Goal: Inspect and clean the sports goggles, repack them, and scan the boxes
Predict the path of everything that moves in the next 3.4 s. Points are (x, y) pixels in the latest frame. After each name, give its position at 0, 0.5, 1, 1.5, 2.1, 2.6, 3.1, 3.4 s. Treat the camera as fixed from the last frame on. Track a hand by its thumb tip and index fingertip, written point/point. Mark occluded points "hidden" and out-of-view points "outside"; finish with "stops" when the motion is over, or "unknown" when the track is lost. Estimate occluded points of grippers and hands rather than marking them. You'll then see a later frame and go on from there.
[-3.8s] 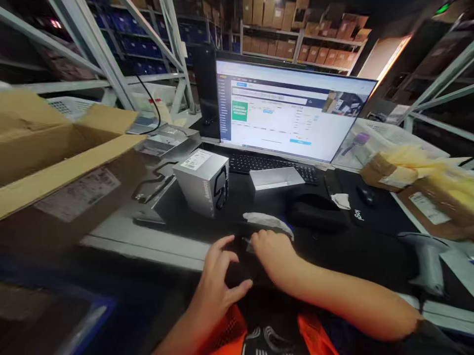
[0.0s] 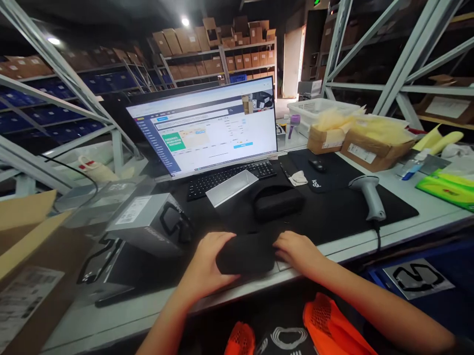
black zippered goggles case: (247, 253) (251, 251) (205, 256) (232, 229) (240, 191) (258, 156) (225, 206) (224, 207)
silver inner box tray: (232, 189) (232, 189) (232, 189) (232, 189) (232, 189) (234, 195) (225, 213) (225, 211)
left hand: (233, 270)/(237, 238) (237, 272)/(244, 237) (221, 266)/(180, 242) (239, 262)/(212, 222) (225, 219)/(216, 182) (224, 214)/(224, 218) (222, 232)/(226, 235) (222, 228)/(218, 227)
right hand: (280, 254)/(275, 251) (261, 242)/(277, 252) (214, 235)/(222, 253) (236, 208)/(256, 223) (245, 192)/(243, 157) (267, 148)/(282, 134) (233, 192)/(241, 186) (234, 198)/(247, 195)

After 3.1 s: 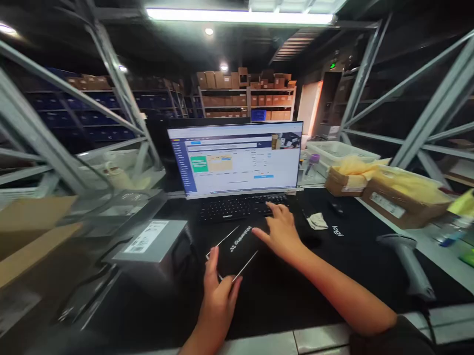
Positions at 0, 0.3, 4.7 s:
black zippered goggles case: (241, 244) (240, 244) (265, 262)
silver inner box tray: (238, 251) (239, 248) (267, 266)
left hand: (234, 278)/(237, 282) (234, 271)/(231, 270) (261, 302)/(227, 262)
right hand: (253, 229)/(260, 222) (252, 236)/(265, 233) (378, 270)/(350, 212)

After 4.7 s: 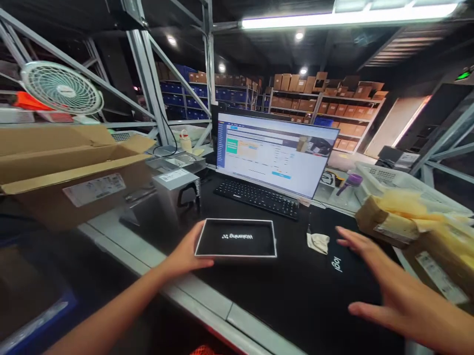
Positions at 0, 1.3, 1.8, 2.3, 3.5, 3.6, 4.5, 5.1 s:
black zippered goggles case: (237, 239) (255, 177) (254, 200) (233, 215) hidden hidden hidden hidden
silver inner box tray: (237, 243) (250, 198) (252, 209) (235, 220) hidden hidden hidden hidden
silver box sleeve with goggles print: (178, 193) (135, 209) (151, 217) (162, 228) (219, 236) stops
black computer mouse: hidden hidden hidden hidden hidden (347, 236) (354, 244) (360, 243)
left hand: (214, 260)/(210, 221) (82, 212)/(105, 196) (109, 218)/(124, 215) (127, 223)/(139, 225) (190, 190)/(206, 194) (209, 187)/(212, 186) (226, 200)/(225, 192) (227, 199)/(229, 193)
right hand: (334, 308)/(328, 231) (262, 204)/(265, 185) (264, 219)/(275, 184) (248, 231)/(252, 195) unknown

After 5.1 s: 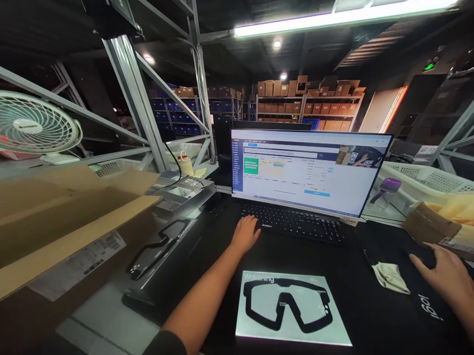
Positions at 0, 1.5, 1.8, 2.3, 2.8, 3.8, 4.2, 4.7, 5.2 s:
black computer mouse: (427, 258) hidden hidden hidden hidden (418, 262) stops
left hand: (257, 230)/(257, 221) (256, 231)/(256, 219) (256, 231)/(257, 219) (255, 231)/(256, 219) (255, 231)/(256, 219) (255, 231)/(255, 219) (254, 231)/(255, 219) (262, 227)/(255, 213) (242, 214)/(248, 206)
right hand: (407, 254)/(418, 241) (272, 219)/(268, 210) (270, 222)/(268, 219) (277, 221)/(276, 214) (286, 217)/(293, 210) (265, 223)/(265, 217) (267, 221)/(267, 210) (268, 226)/(266, 219) (271, 224)/(270, 218)

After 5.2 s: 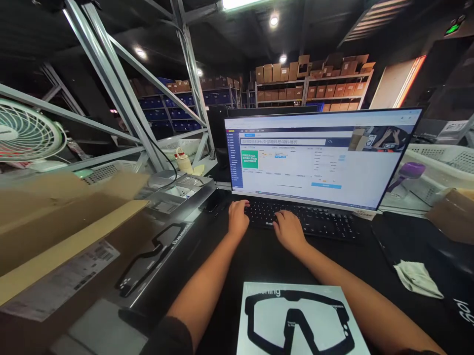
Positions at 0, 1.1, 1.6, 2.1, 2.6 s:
silver box sleeve with goggles print: (298, 321) (298, 321) (298, 321) (316, 334) (298, 328)
black computer mouse: (450, 261) (450, 261) (450, 261) (460, 259) (449, 259)
left hand: (244, 213)/(249, 204) (262, 222)/(269, 215) (272, 218)/(276, 216) outside/(354, 303) outside/(351, 311)
right hand: (275, 222)/(274, 215) (271, 225)/(270, 222) (288, 219)/(287, 212) (441, 258)/(451, 247) (440, 259)/(431, 244)

